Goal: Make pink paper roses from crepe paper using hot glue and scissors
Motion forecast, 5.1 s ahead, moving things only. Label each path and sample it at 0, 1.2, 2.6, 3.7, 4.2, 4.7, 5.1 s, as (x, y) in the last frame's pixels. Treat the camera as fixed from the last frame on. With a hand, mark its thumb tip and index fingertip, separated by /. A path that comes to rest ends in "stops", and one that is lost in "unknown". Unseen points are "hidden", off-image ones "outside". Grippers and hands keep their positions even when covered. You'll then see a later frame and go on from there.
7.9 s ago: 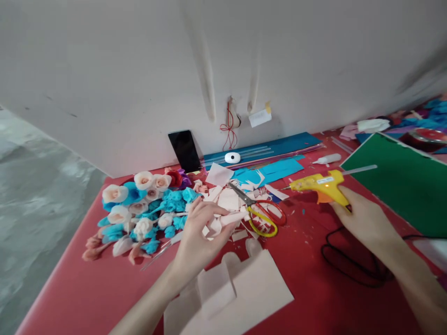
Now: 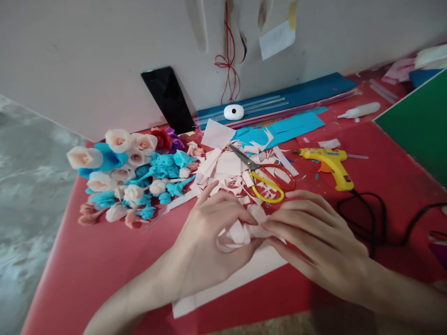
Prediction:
pink crepe paper rose: (241, 232) (240, 234) (260, 215) (257, 212) (257, 227) (282, 234) (278, 244)
left hand: (257, 236)/(254, 231) (250, 234)/(256, 231) (273, 244)/(269, 239) (270, 241)/(271, 221) (265, 233)/(265, 214) (243, 224)/(261, 206) (250, 244)/(271, 232)
right hand: (274, 232)/(267, 229) (288, 233)/(284, 232) (269, 237)/(270, 263) (264, 236)/(268, 254) (273, 228)/(273, 216) (292, 218)/(285, 209) (293, 218)/(285, 211)

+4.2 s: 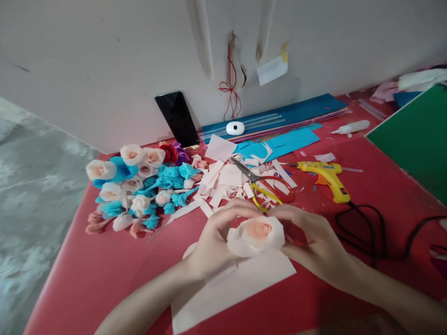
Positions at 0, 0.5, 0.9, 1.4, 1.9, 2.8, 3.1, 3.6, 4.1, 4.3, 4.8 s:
pink crepe paper rose: (256, 236) (279, 243) (275, 251) (275, 251) (272, 253) (258, 237) (257, 241) (259, 250) (261, 255) (262, 254) (261, 249)
left hand: (263, 242)/(263, 224) (244, 232)/(259, 216) (249, 251)/(268, 239) (257, 249)/(267, 246) (235, 239)/(253, 244) (246, 245)/(255, 253) (247, 244)/(249, 252) (259, 265)/(246, 257) (266, 277)/(246, 259) (263, 278)/(243, 264) (260, 268)/(239, 263)
right hand: (271, 237)/(270, 225) (287, 228)/(281, 219) (289, 228)/(281, 221) (291, 230)/(276, 225) (292, 232)/(275, 226) (268, 254)/(276, 271) (269, 259)/(280, 280) (270, 267)/(274, 285) (277, 266)/(272, 286) (277, 262)/(275, 283) (274, 261)/(276, 281)

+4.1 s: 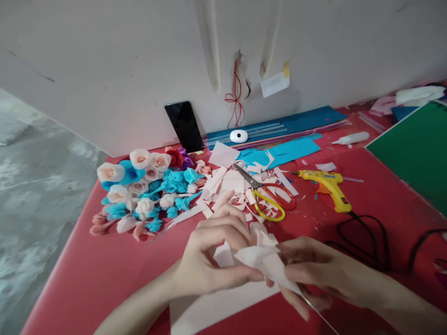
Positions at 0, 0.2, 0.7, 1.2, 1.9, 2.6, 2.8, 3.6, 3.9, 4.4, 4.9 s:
pink crepe paper rose: (264, 260) (264, 259) (264, 254) (262, 249) (259, 242) (267, 246) (267, 247) (272, 265) (267, 261) (265, 259) (263, 257)
left hand: (269, 281)/(249, 262) (266, 282)/(247, 267) (263, 272)/(243, 266) (248, 255)/(257, 273) (243, 239)/(241, 242) (249, 238)/(253, 233) (250, 238)/(256, 236) (255, 252)/(265, 241) (250, 253)/(265, 247) (253, 248)/(264, 249) (255, 240)/(263, 244)
right hand: (279, 271)/(274, 292) (279, 268)/(277, 289) (277, 267)/(278, 287) (272, 266)/(278, 286) (275, 256)/(276, 275) (285, 240)/(268, 231) (287, 241)/(269, 229) (295, 235)/(271, 238) (296, 238)/(270, 236) (294, 242)/(265, 237) (292, 245)/(266, 239)

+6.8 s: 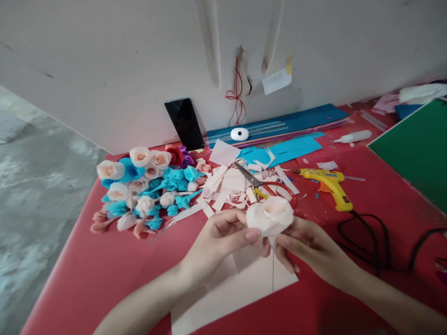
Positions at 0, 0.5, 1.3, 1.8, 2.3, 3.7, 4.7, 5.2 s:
pink crepe paper rose: (270, 218) (270, 218) (274, 236) (284, 240) (285, 239) (278, 251) (275, 249) (283, 243)
left hand: (260, 230)/(254, 239) (257, 224)/(253, 219) (261, 239)/(263, 209) (255, 242)/(265, 214) (250, 237)/(257, 238) (252, 230)/(253, 235) (259, 228)/(255, 248) (264, 248)/(269, 224)
right hand: (273, 237)/(265, 243) (271, 238)/(267, 241) (270, 257)/(268, 253) (280, 253)/(283, 259) (282, 244)/(274, 231) (285, 239)/(268, 228) (279, 239)/(264, 227) (285, 240)/(279, 239)

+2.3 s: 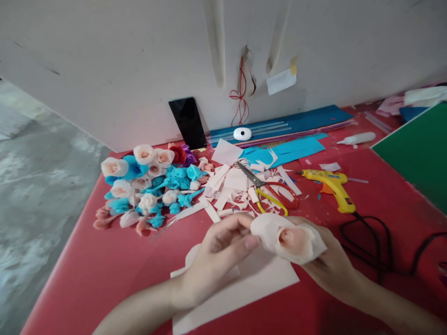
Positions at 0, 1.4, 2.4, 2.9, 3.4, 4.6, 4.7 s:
pink crepe paper rose: (288, 239) (282, 250) (278, 248) (287, 242) (275, 275) stops
left hand: (254, 236)/(261, 236) (257, 228)/(257, 234) (263, 228)/(258, 247) (268, 247)/(273, 224) (290, 290)/(295, 270) (289, 287)/(307, 269) (283, 278)/(305, 257)
right hand: (285, 244)/(277, 230) (288, 239)/(272, 228) (282, 239)/(267, 226) (289, 240)/(282, 239) (279, 270)/(272, 266) (282, 262)/(264, 256) (284, 260)/(266, 253)

